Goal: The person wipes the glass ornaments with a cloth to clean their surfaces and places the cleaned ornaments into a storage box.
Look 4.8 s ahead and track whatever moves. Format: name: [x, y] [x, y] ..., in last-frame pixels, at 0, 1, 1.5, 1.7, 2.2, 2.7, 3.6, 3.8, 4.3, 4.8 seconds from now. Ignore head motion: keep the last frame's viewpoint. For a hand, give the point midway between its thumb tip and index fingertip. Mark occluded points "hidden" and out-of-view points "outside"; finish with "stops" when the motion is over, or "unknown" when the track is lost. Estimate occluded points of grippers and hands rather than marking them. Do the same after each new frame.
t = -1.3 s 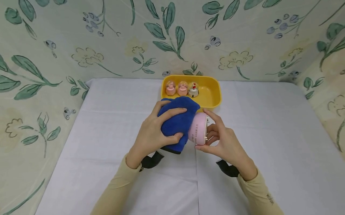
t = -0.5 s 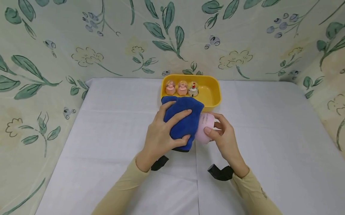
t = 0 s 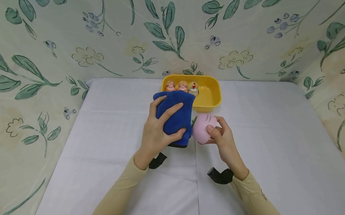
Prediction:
blue cloth with black trim: [176, 117] [166, 112] [177, 116] [178, 117] [177, 118] [176, 119] [184, 125] [186, 126] [180, 124] [187, 125]
large snow globe with pink base: [197, 125] [209, 115] [205, 123] [202, 128] [208, 127] [208, 122] [204, 128] [206, 128] [201, 128] [206, 128]
left hand: [185, 118] [172, 107] [185, 111] [187, 113] [185, 113] [184, 113] [194, 123] [195, 125] [190, 122] [195, 126]
right hand: [211, 123] [220, 118] [211, 125] [208, 126] [213, 120] [218, 119] [212, 128] [212, 124] [206, 129] [209, 123]

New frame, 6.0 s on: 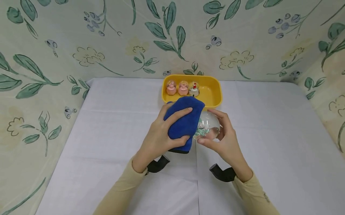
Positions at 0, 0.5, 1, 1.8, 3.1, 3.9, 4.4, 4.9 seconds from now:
blue cloth with black trim: [183, 124] [179, 125] [185, 124] [179, 128] [183, 128] [177, 125] [184, 126] [175, 123]
left hand: [192, 123] [188, 122] [194, 125] [190, 126] [193, 127] [186, 122] [193, 127] [185, 118]
right hand: [207, 125] [204, 132] [208, 123] [202, 130] [204, 125] [202, 130] [207, 122] [203, 129]

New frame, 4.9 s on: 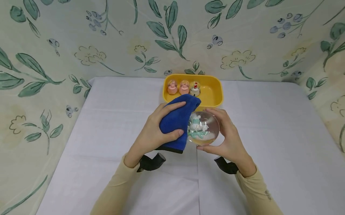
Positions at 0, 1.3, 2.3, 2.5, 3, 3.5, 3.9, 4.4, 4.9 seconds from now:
blue cloth with black trim: [176, 122] [179, 124] [176, 120] [177, 122] [181, 122] [175, 122] [182, 122] [174, 121] [185, 121]
large snow globe with pink base: [197, 127] [198, 129] [197, 124] [198, 126] [201, 124] [196, 128] [201, 126] [195, 127] [205, 121]
right hand: [205, 128] [207, 131] [207, 126] [206, 126] [207, 121] [204, 129] [205, 124] [204, 129] [213, 118]

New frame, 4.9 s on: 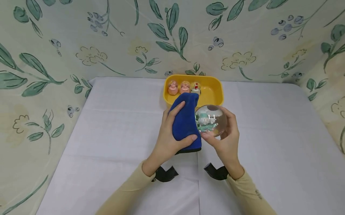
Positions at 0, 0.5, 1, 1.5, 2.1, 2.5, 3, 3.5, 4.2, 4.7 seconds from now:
blue cloth with black trim: [185, 122] [185, 122] [185, 125] [169, 126] [160, 138] [164, 144] [167, 148] stops
large snow globe with pink base: [205, 122] [203, 120] [208, 122] [211, 121] [219, 107] [218, 100] [216, 92] [213, 90] [209, 94] [207, 95]
left hand: [193, 118] [193, 117] [194, 125] [178, 127] [170, 139] [174, 145] [181, 149] [183, 151] unknown
right hand: [213, 120] [212, 119] [215, 118] [218, 118] [226, 102] [225, 95] [223, 86] [220, 84] [215, 89] [213, 92]

